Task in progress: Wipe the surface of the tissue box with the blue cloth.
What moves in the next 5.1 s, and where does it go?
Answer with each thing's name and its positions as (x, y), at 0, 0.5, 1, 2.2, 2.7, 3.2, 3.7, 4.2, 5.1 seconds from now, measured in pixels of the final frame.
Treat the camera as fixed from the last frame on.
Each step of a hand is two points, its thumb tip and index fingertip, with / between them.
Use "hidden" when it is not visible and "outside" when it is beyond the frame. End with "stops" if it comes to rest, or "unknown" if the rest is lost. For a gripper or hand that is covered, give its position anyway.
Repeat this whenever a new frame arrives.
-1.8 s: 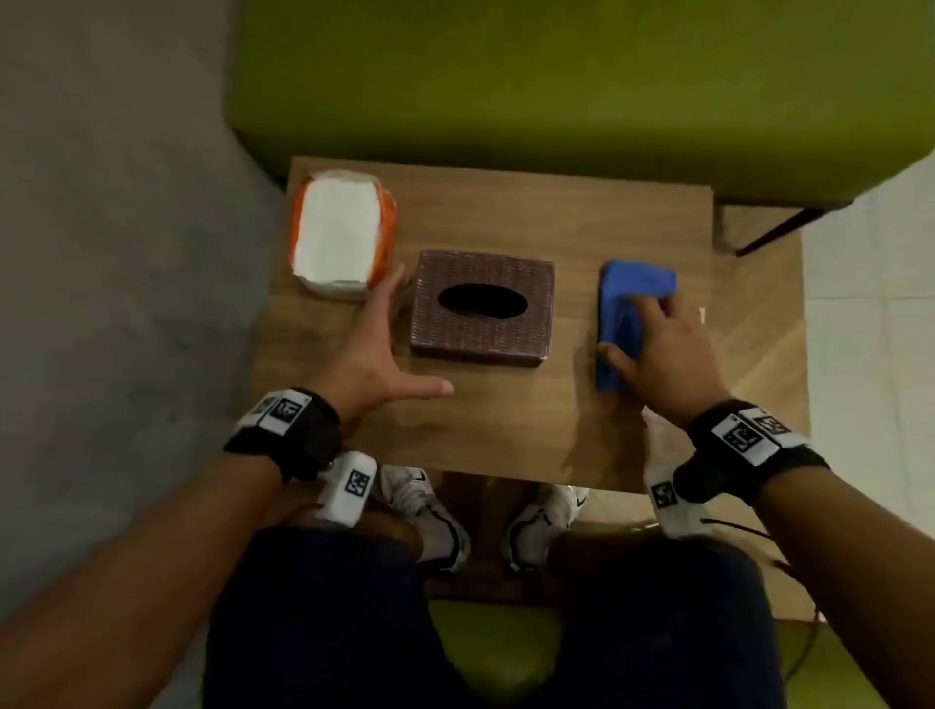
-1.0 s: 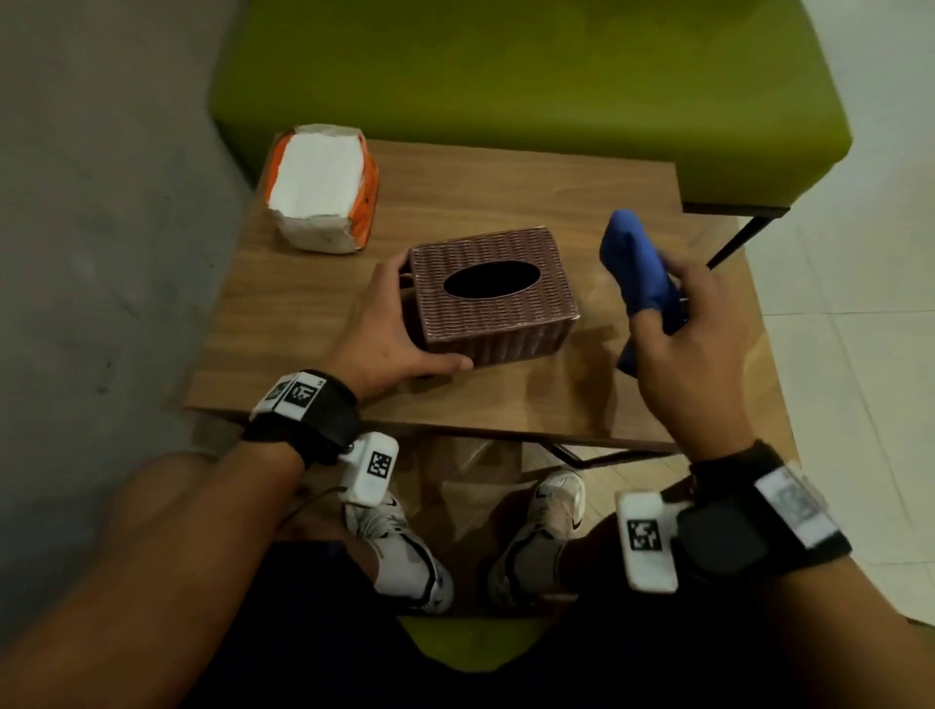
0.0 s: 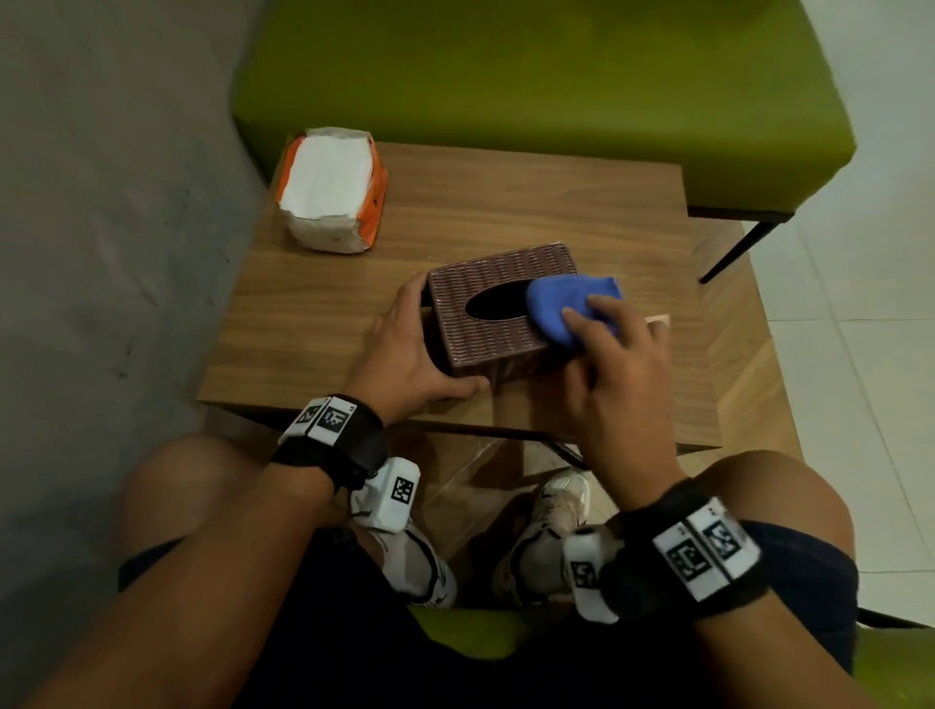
brown woven tissue box: (505, 311) (515, 306) (511, 298) (530, 300) (530, 294) (527, 299) (542, 296) stops
blue cloth: (570, 306) (467, 338) (490, 331) (559, 307) (568, 322) (574, 309) (564, 336) (568, 334) (538, 329)
left hand: (486, 384)/(435, 275) (481, 362)/(430, 275) (491, 366)/(425, 282) (494, 383)/(457, 229) (510, 386)/(456, 238) (507, 349)/(465, 272) (504, 313)/(477, 273) (512, 273)/(496, 270) (515, 287)/(519, 277)
right hand: (583, 362)/(573, 316) (483, 397)/(464, 353) (517, 385)/(494, 341) (606, 342)/(564, 326) (591, 376)/(563, 331) (606, 358)/(573, 317) (596, 387)/(559, 349) (590, 391)/(563, 346) (540, 378)/(527, 333)

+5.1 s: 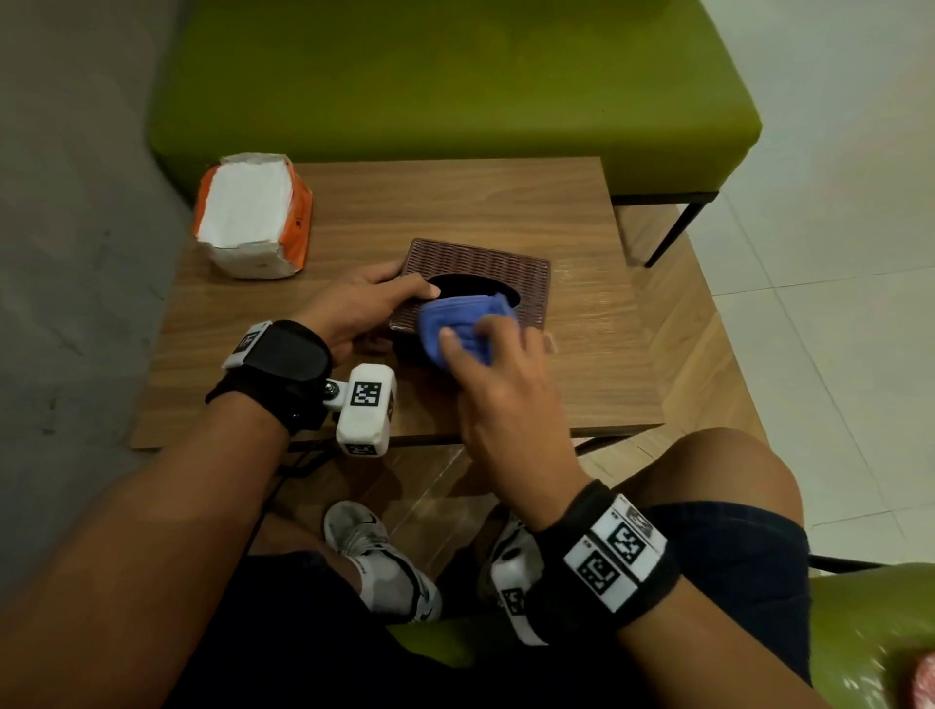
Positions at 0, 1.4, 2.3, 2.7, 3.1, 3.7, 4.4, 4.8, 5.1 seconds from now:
brown woven tissue box: (473, 301) (473, 301) (472, 296) (472, 295) (467, 297) (455, 307) (456, 299) (454, 296) (451, 289)
blue cloth: (465, 329) (524, 297) (542, 290) (534, 289) (520, 275) (492, 285) (479, 325) (483, 320) (479, 317)
left hand: (442, 291)/(447, 280) (442, 293)/(430, 271) (439, 291)/(433, 274) (442, 291)/(437, 273) (440, 295)/(409, 301) (445, 290)/(439, 292) (444, 288)/(438, 278) (448, 282)/(434, 263) (446, 275)/(405, 247)
right hand: (472, 377)/(455, 335) (515, 354)/(511, 300) (549, 331)/(532, 293) (546, 330)/(526, 288) (539, 313)/(508, 284) (512, 328)/(480, 299) (514, 357)/(476, 329) (513, 363)/(477, 331) (507, 373)/(473, 331)

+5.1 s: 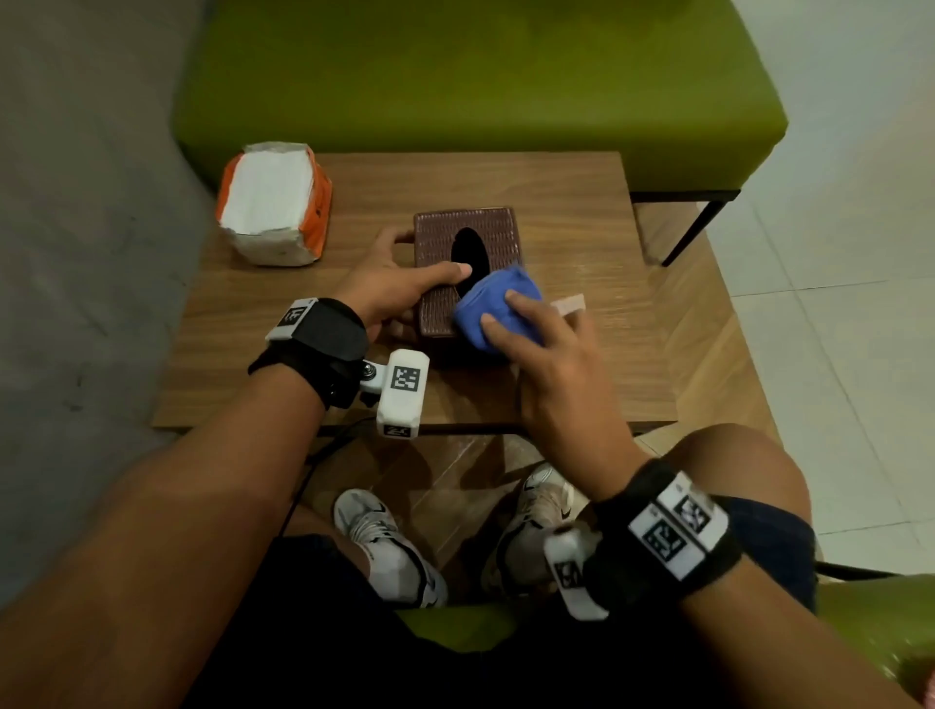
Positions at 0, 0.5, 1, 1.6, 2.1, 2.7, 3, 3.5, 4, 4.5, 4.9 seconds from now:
brown woven tissue box: (469, 279) (470, 276) (475, 275) (473, 278) (480, 275) (481, 293) (485, 290) (486, 266) (494, 271) (499, 289) (504, 293)
blue cloth: (497, 307) (528, 287) (459, 315) (528, 297) (470, 312) (511, 288) (523, 242) (527, 249) (469, 301) (439, 271) (441, 263)
left hand: (464, 265)/(424, 236) (469, 269)/(431, 233) (473, 272)/(436, 237) (476, 272)/(436, 239) (476, 272)/(446, 243) (474, 279)/(455, 238) (478, 275)/(463, 260) (494, 350)/(419, 248) (480, 352)/(425, 256) (476, 356)/(436, 264) (473, 345)/(429, 270)
right hand: (523, 363)/(491, 320) (538, 333)/(526, 287) (471, 366)/(453, 325) (538, 330)/(527, 306) (475, 350)/(458, 321) (528, 317)/(497, 296) (544, 268)/(515, 249) (530, 284)/(512, 254) (489, 340)/(462, 310) (455, 300)/(435, 277) (455, 293)/(447, 276)

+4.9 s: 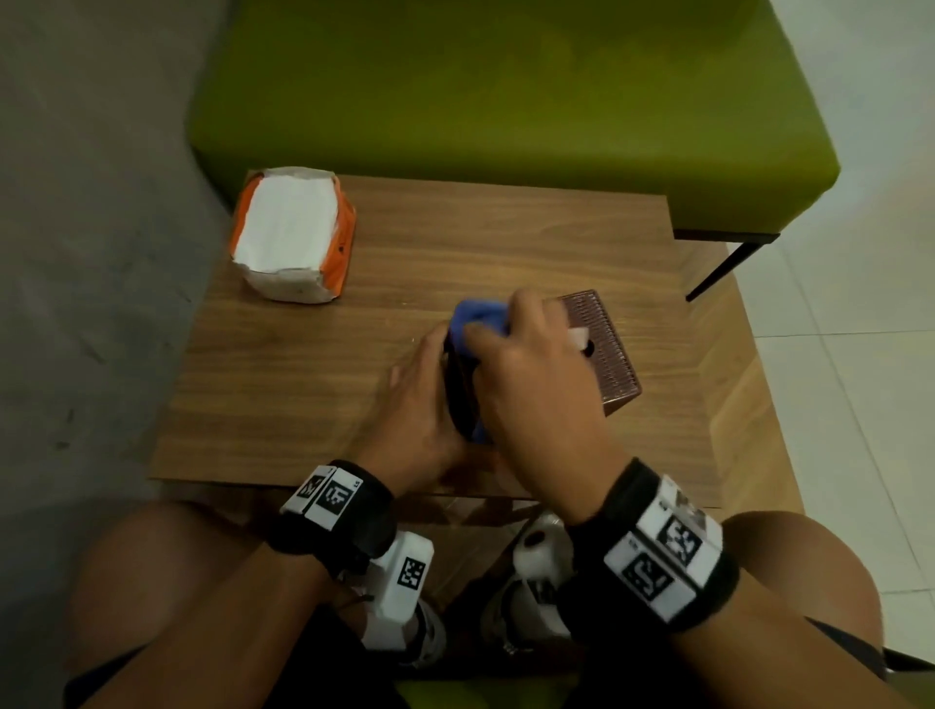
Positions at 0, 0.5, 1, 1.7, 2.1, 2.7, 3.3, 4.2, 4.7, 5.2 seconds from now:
brown woven tissue box: (544, 361) (544, 359) (533, 367) (535, 370) (533, 367) (539, 364) (536, 364) (534, 368) (533, 355) (528, 345)
blue cloth: (478, 329) (491, 320) (596, 312) (626, 368) (621, 384) (566, 401) (621, 343) (584, 385) (638, 342) (621, 318)
left hand: (507, 419)/(460, 325) (515, 439)/(469, 324) (503, 454)/(457, 326) (507, 458)/(462, 324) (508, 453)/(459, 326) (511, 450)/(462, 322) (506, 453)/(464, 323) (509, 456)/(463, 325) (511, 430)/(462, 307) (492, 433)/(460, 284)
right hand: (492, 365)/(483, 342) (506, 334)/(491, 322) (597, 332)/(581, 312) (628, 382)/(607, 356) (627, 415)/(604, 378) (571, 442)/(552, 410) (626, 349)/(614, 325) (586, 434)/(573, 379) (642, 383)/(626, 333) (640, 309)/(620, 261)

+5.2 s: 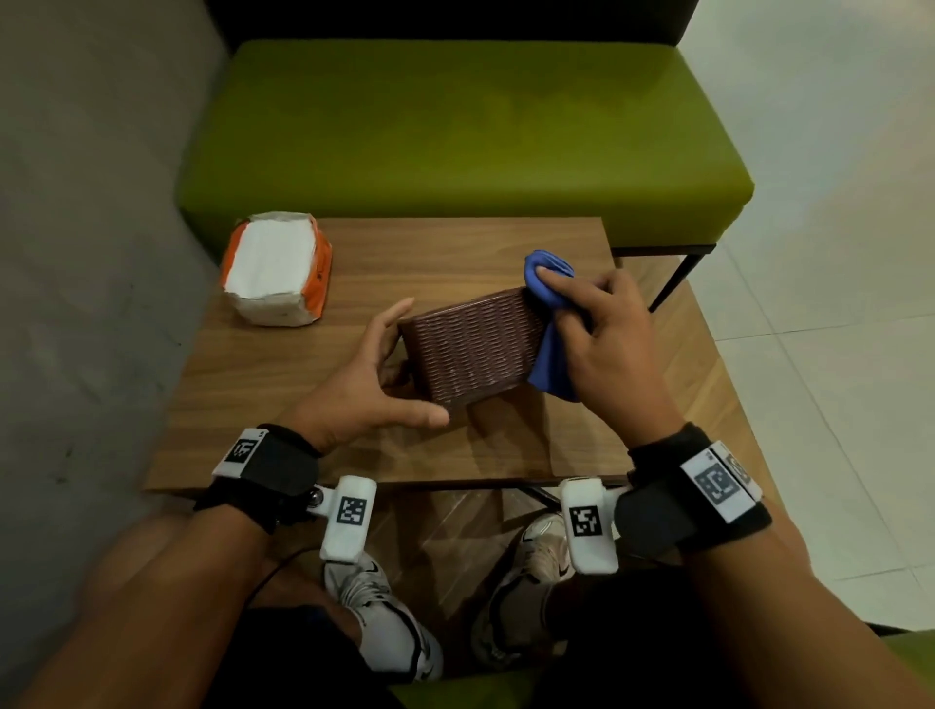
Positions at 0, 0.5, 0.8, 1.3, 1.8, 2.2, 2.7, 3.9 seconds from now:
brown woven tissue box: (475, 345) (473, 340) (479, 333) (489, 341) (489, 335) (489, 333) (492, 331) (492, 349)
blue cloth: (551, 316) (542, 303) (521, 328) (591, 334) (544, 356) (517, 364) (463, 385) (441, 359)
left hand: (446, 419)/(416, 300) (449, 406)/(416, 310) (446, 403)/(415, 313) (451, 405)/(423, 318) (450, 403)/(422, 317) (443, 400)/(418, 317) (440, 399)/(420, 319) (432, 414)/(418, 329)
right hand: (565, 307)/(544, 268) (556, 301)/(540, 263) (525, 350)/(509, 311) (602, 357)/(588, 310) (536, 398)/(530, 344) (511, 410)/(498, 359) (464, 415)/(446, 372) (449, 394)/(428, 356)

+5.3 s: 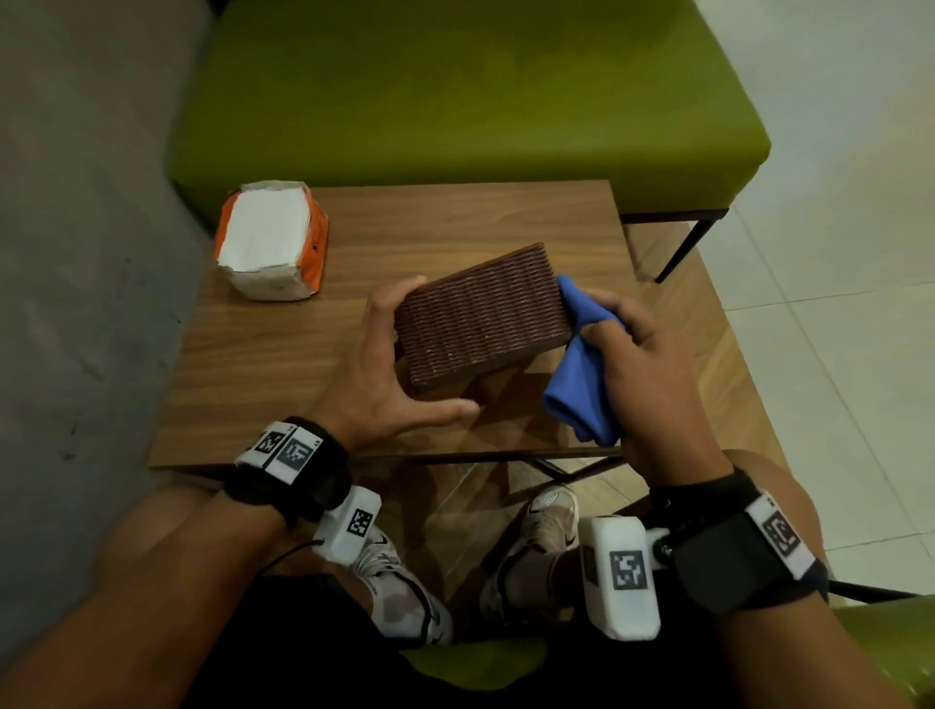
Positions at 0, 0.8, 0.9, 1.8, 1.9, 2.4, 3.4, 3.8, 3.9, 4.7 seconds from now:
brown woven tissue box: (484, 317) (464, 285) (474, 290) (475, 298) (479, 296) (483, 301) (488, 305) (488, 310) (487, 309) (482, 305)
blue cloth: (586, 364) (568, 323) (575, 328) (550, 311) (469, 340) (578, 340) (450, 302) (448, 317) (508, 289) (490, 306)
left hand: (467, 401)/(421, 282) (454, 366)/(419, 250) (452, 369)/(425, 251) (458, 377)/(431, 265) (457, 380)/(431, 269) (454, 382)/(435, 270) (461, 380)/(435, 280) (460, 381)/(437, 281) (464, 390)/(439, 279) (466, 390)/(428, 284)
right hand: (592, 321)/(566, 291) (579, 312)/(576, 253) (590, 316)/(593, 258) (546, 340)/(552, 286) (474, 381)/(467, 327) (578, 367)/(581, 310) (458, 336)/(440, 289) (451, 356)/(432, 309) (511, 314)/(502, 260) (508, 348)/(480, 286)

